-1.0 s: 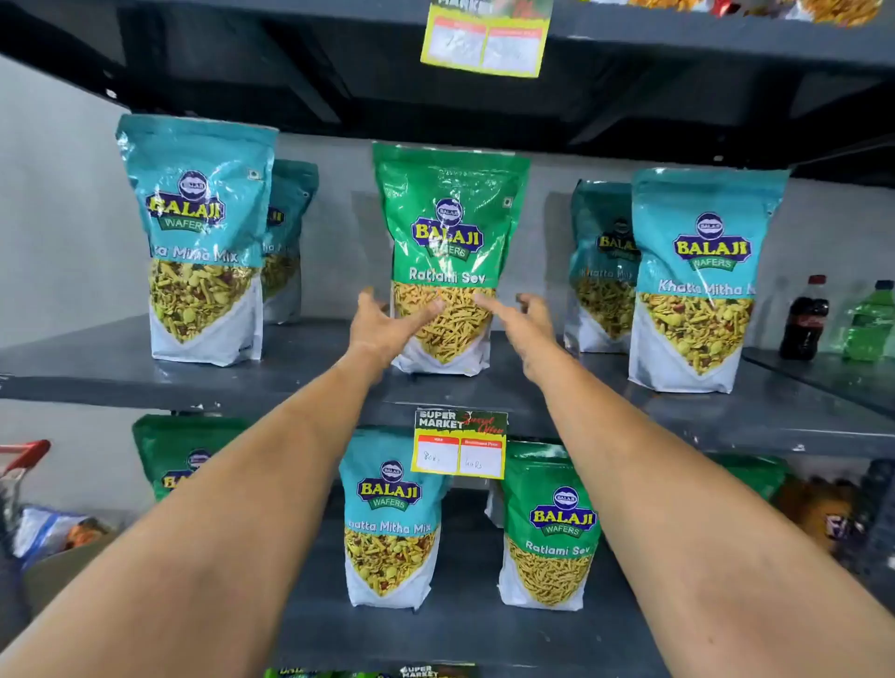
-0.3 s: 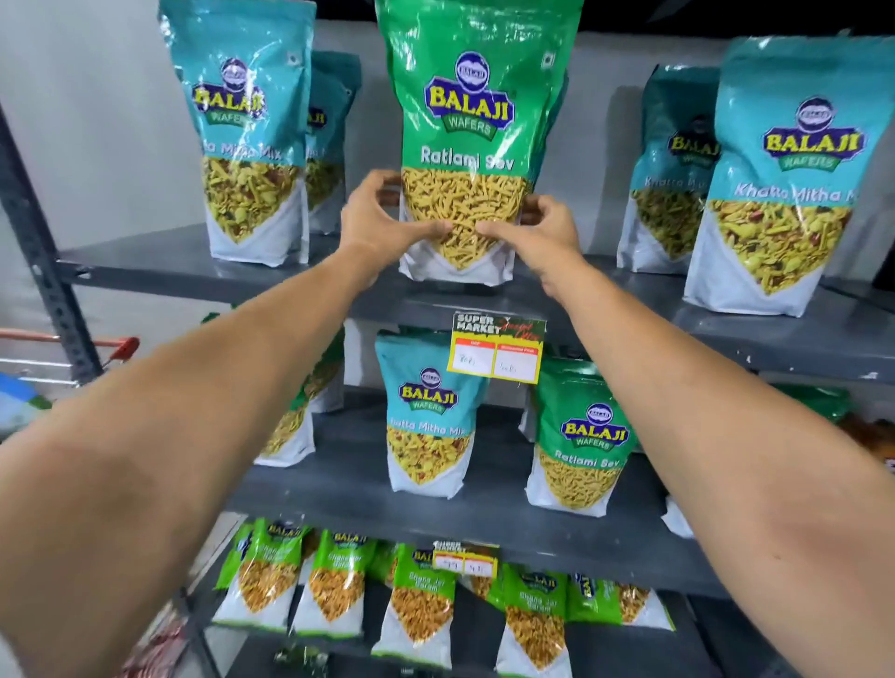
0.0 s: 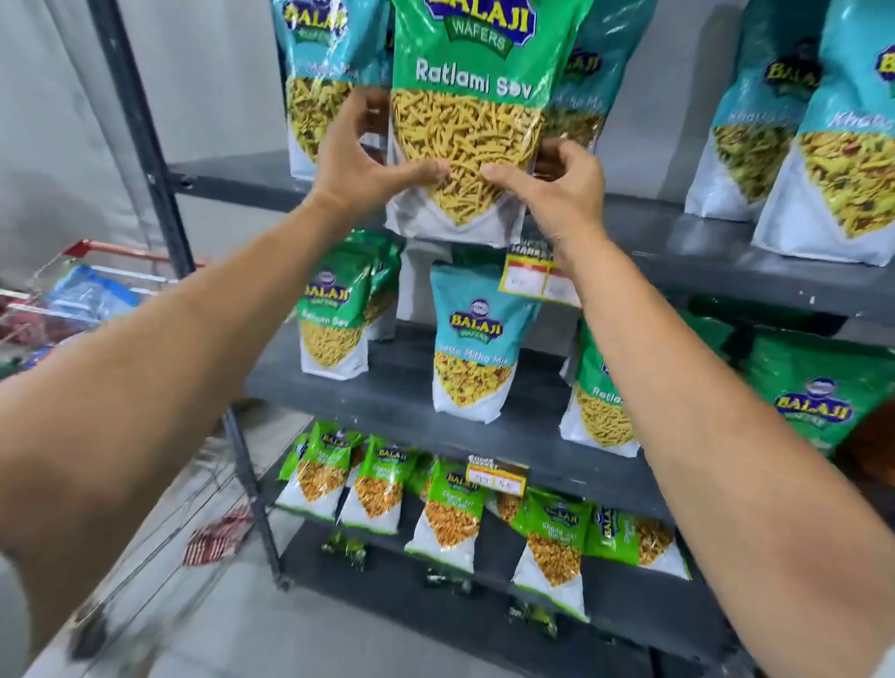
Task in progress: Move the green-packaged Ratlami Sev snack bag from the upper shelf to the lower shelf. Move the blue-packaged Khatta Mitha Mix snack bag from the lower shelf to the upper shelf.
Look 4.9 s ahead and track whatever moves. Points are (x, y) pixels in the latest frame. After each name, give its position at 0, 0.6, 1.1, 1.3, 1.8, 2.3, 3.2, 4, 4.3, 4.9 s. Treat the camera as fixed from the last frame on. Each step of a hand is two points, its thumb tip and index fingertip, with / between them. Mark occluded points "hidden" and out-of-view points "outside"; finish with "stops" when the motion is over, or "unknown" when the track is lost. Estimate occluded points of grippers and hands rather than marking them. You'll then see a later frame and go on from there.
green Ratlami Sev snack bag: (471, 81) (358, 320) (369, 325) (371, 327) stops
blue Khatta Mitha Mix snack bag: (475, 343) (475, 343) (475, 343) (475, 343) (475, 343) (475, 336) (479, 414) (588, 28) (582, 43) (557, 103)
left hand: (452, 162)/(394, 115) (349, 391)/(316, 348) (364, 380)/(342, 343) (365, 381)/(343, 348) (452, 412)/(429, 384) (468, 386)/(445, 363) (472, 487)/(438, 413) (560, 134)/(508, 90) (564, 128)/(523, 92) (543, 137)/(495, 106)
right hand: (482, 163)/(516, 157) (370, 387)/(399, 368) (379, 378)/(403, 369) (384, 381)/(409, 371) (472, 408)/(501, 403) (477, 396)/(501, 383) (491, 485)/(524, 459) (590, 143)/(629, 132) (594, 134)/(626, 124) (591, 152)/(625, 138)

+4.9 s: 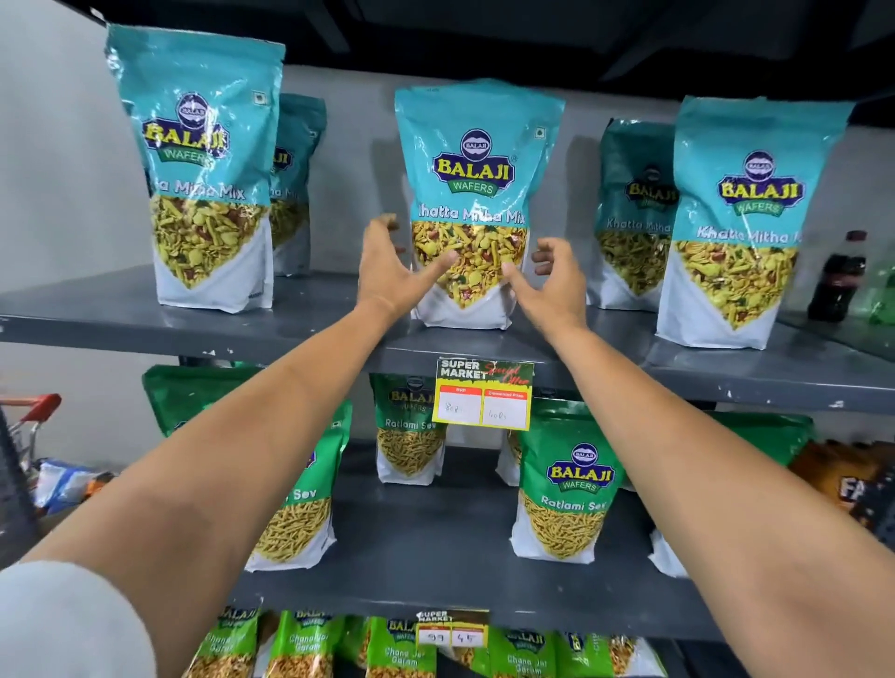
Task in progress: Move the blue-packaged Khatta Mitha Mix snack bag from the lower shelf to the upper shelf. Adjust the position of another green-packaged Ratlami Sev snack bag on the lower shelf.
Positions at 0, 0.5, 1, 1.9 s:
green Ratlami Sev snack bag: (303, 492) (303, 492) (303, 492) (332, 455)
left hand: (456, 255)/(400, 224) (394, 415)/(358, 384) (287, 528)/(228, 498) (324, 510)/(291, 484)
right hand: (503, 265)/(532, 251) (475, 424)/(481, 412) (337, 569)/(368, 522) (343, 512)/(365, 487)

